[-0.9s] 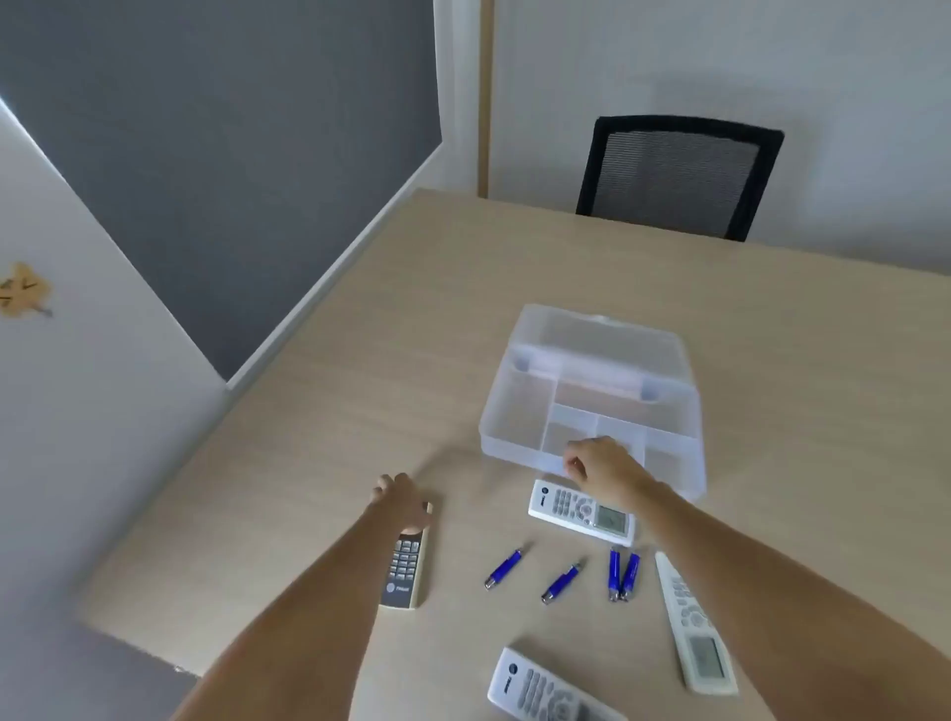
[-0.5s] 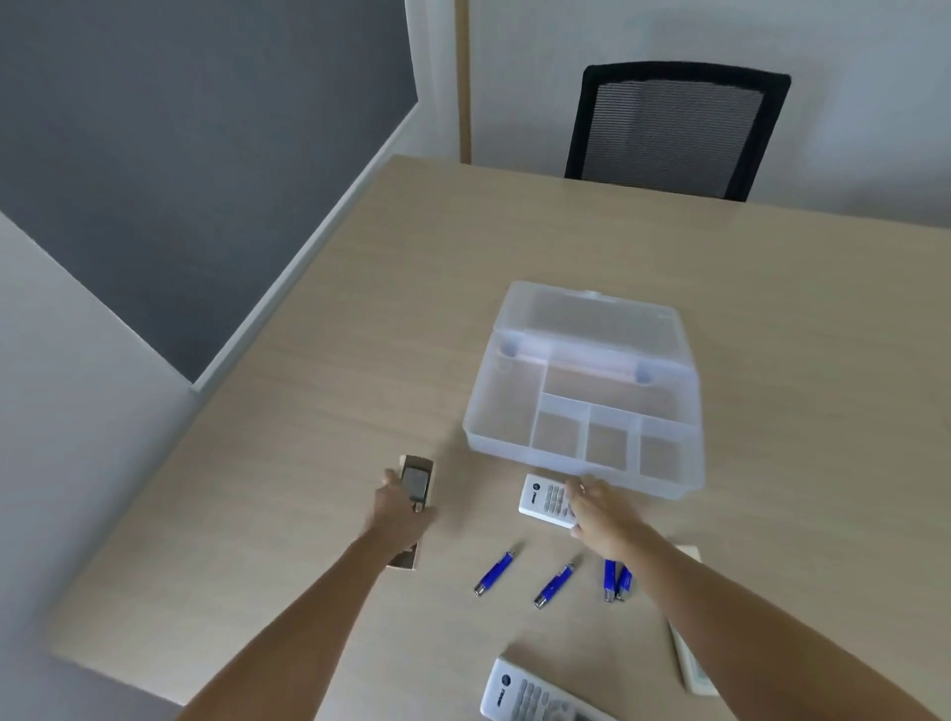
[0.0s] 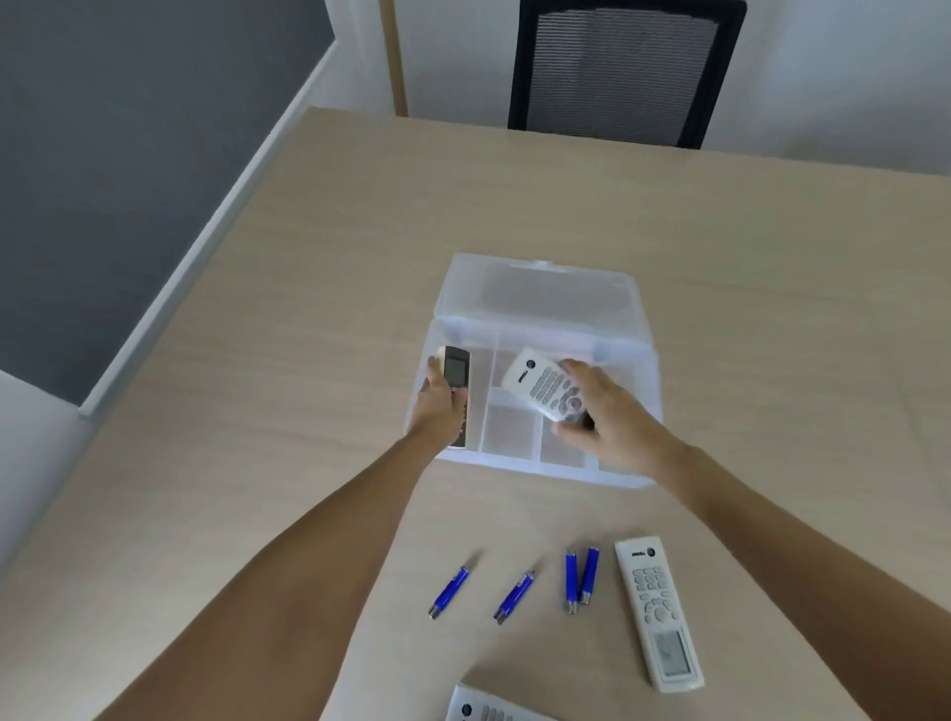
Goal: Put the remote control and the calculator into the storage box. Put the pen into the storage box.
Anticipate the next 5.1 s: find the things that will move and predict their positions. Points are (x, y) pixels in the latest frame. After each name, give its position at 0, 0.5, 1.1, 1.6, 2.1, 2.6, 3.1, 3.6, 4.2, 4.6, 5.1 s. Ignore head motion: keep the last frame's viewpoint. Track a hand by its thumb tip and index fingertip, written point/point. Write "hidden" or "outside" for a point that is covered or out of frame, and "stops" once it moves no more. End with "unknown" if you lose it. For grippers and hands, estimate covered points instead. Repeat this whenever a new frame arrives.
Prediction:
dark calculator-like handset: (455, 394) (472, 408) stops
white remote control: (499, 711) (499, 711) (499, 711) outside (555, 374) (548, 385) hidden hidden hidden hidden hidden
white remote control: (658, 612) (658, 612) (658, 612) (676, 599) (718, 452) (647, 385) (548, 376) stops
blue pen: (450, 590) (450, 590) (450, 590) (450, 590) (450, 590) (450, 590) (450, 590) (450, 590) (470, 563) (497, 563) (504, 436)
blue pen: (516, 596) (516, 596) (516, 596) (516, 596) (516, 596) (516, 596) (516, 596) (516, 596) (516, 596) (504, 563) (515, 441)
blue pen: (571, 580) (571, 580) (571, 580) (571, 580) (571, 580) (571, 580) (571, 580) (571, 580) (571, 580) (572, 585) (620, 447)
blue pen: (588, 575) (588, 575) (588, 575) (588, 575) (588, 575) (588, 575) (588, 575) (588, 575) (615, 568) (583, 596) (632, 428)
left hand: (460, 389)/(432, 359) (462, 395)/(451, 410) (504, 471)/(511, 461) outside/(513, 688) (572, 384)/(556, 363) (545, 371)/(551, 366) (430, 379)/(421, 346) (430, 374)/(406, 346) (447, 589)/(452, 564) (489, 581)/(483, 554) (510, 461)/(523, 455)
right hand: (559, 426)/(559, 368) (536, 377)/(529, 365) (652, 468)/(658, 482) (651, 634)/(666, 611) (732, 456)/(707, 450) (663, 394)/(650, 376) (567, 364)/(558, 364) (539, 380)/(542, 354) (615, 570)/(618, 583) (576, 586)/(596, 593) (629, 432)/(644, 442)

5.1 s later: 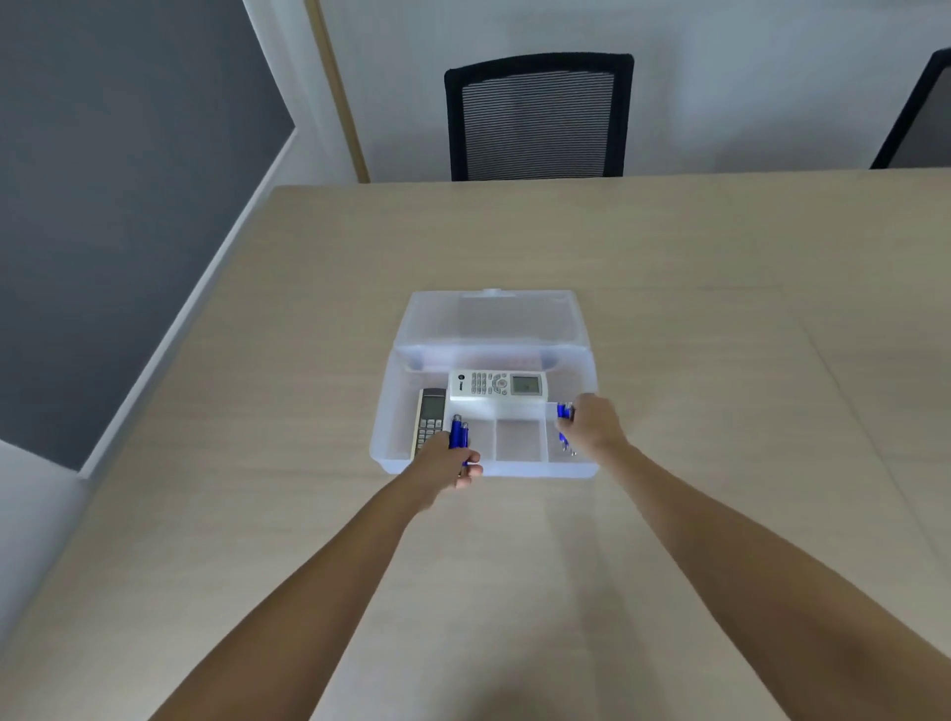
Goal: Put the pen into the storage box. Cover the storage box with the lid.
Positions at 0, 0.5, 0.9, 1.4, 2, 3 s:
translucent storage box lid: (490, 318) (490, 318) (490, 318) (490, 318) (494, 300) (489, 398)
left hand: (463, 458)/(474, 450) (542, 436)/(559, 432) (577, 450)/(575, 459) (466, 450)/(386, 402) (439, 416)/(383, 403) (448, 457)/(384, 422)
right hand: (569, 419)/(578, 423) (595, 387)/(604, 374) (577, 386)/(601, 377) (559, 353)/(579, 348) (633, 256)/(588, 285) (540, 464)/(591, 423)

